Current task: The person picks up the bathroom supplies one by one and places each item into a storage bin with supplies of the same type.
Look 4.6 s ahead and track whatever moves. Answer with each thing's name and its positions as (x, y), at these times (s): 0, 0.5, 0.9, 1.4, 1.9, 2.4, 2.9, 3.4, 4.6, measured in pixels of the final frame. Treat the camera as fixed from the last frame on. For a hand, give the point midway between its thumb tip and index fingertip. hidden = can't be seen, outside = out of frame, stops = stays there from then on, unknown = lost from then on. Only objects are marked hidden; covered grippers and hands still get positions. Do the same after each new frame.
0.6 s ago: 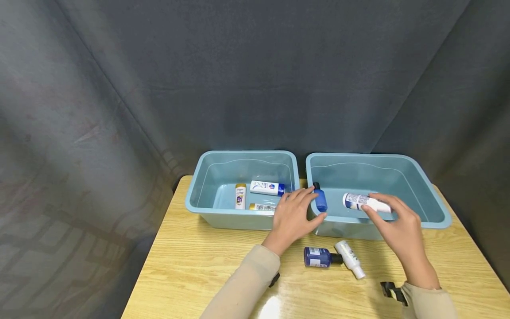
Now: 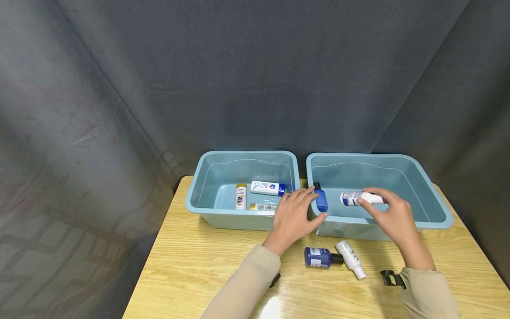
white spray bottle with blue label: (362, 198) (357, 199) (356, 200) (352, 204) (333, 213) stops
right hand: (368, 197) (361, 198) (359, 199) (356, 203) (359, 193) (364, 194) (368, 200) (370, 211) (357, 244)

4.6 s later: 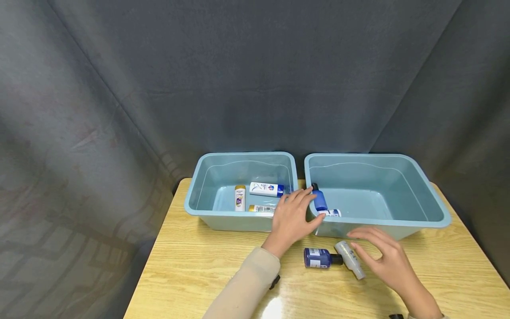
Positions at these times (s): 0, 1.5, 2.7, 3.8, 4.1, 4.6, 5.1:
right hand: (355, 244) (331, 265) (325, 260) (318, 260) (319, 262) stops

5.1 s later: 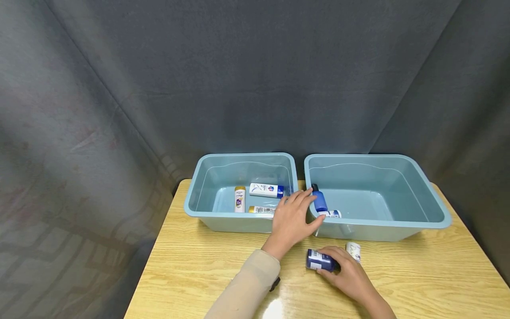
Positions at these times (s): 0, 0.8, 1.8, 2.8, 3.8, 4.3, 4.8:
dark blue bottle with black cap: (323, 261) (331, 261) (349, 258) (369, 248) (382, 232) (383, 223) (381, 213)
right hand: (322, 265) (331, 266) (352, 263) (374, 253) (388, 237) (384, 225) (385, 216)

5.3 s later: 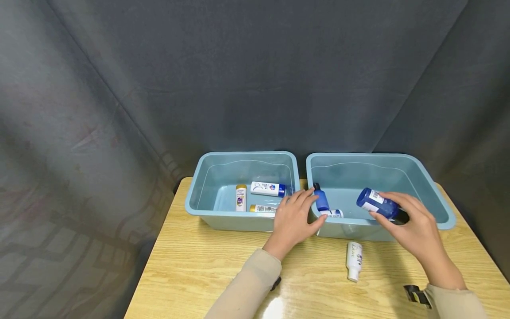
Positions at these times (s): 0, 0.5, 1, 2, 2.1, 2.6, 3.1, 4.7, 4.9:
dark blue bottle with black cap: (380, 206) (375, 202) (375, 200) (370, 200) (370, 200) (369, 201) (368, 205) (350, 202) (350, 202)
right hand: (384, 210) (378, 206) (377, 203) (372, 202) (371, 202) (369, 203) (369, 204) (383, 204) (384, 206)

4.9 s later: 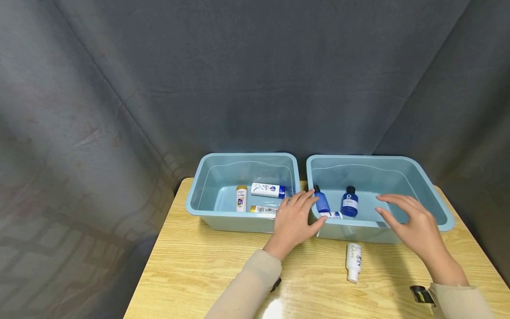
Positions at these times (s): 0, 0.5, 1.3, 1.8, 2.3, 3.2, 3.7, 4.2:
right hand: (383, 207) (390, 215) (393, 230) (392, 241) (387, 251) (376, 256) (371, 259) (366, 260)

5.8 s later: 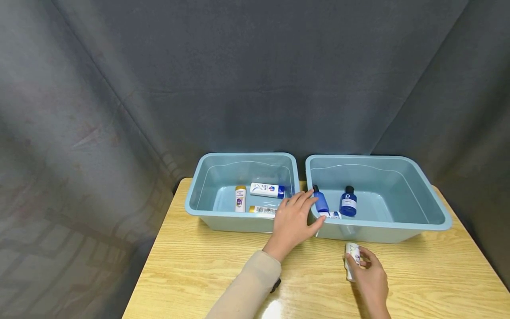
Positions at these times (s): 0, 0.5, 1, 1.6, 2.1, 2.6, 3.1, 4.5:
white bottle with white cap: (352, 260) (351, 260) (351, 259) (356, 259) (363, 259) (371, 260) (381, 261) (401, 246)
right hand: (359, 254) (359, 256) (359, 256) (362, 255) (368, 257) (377, 257) (387, 258) (409, 239)

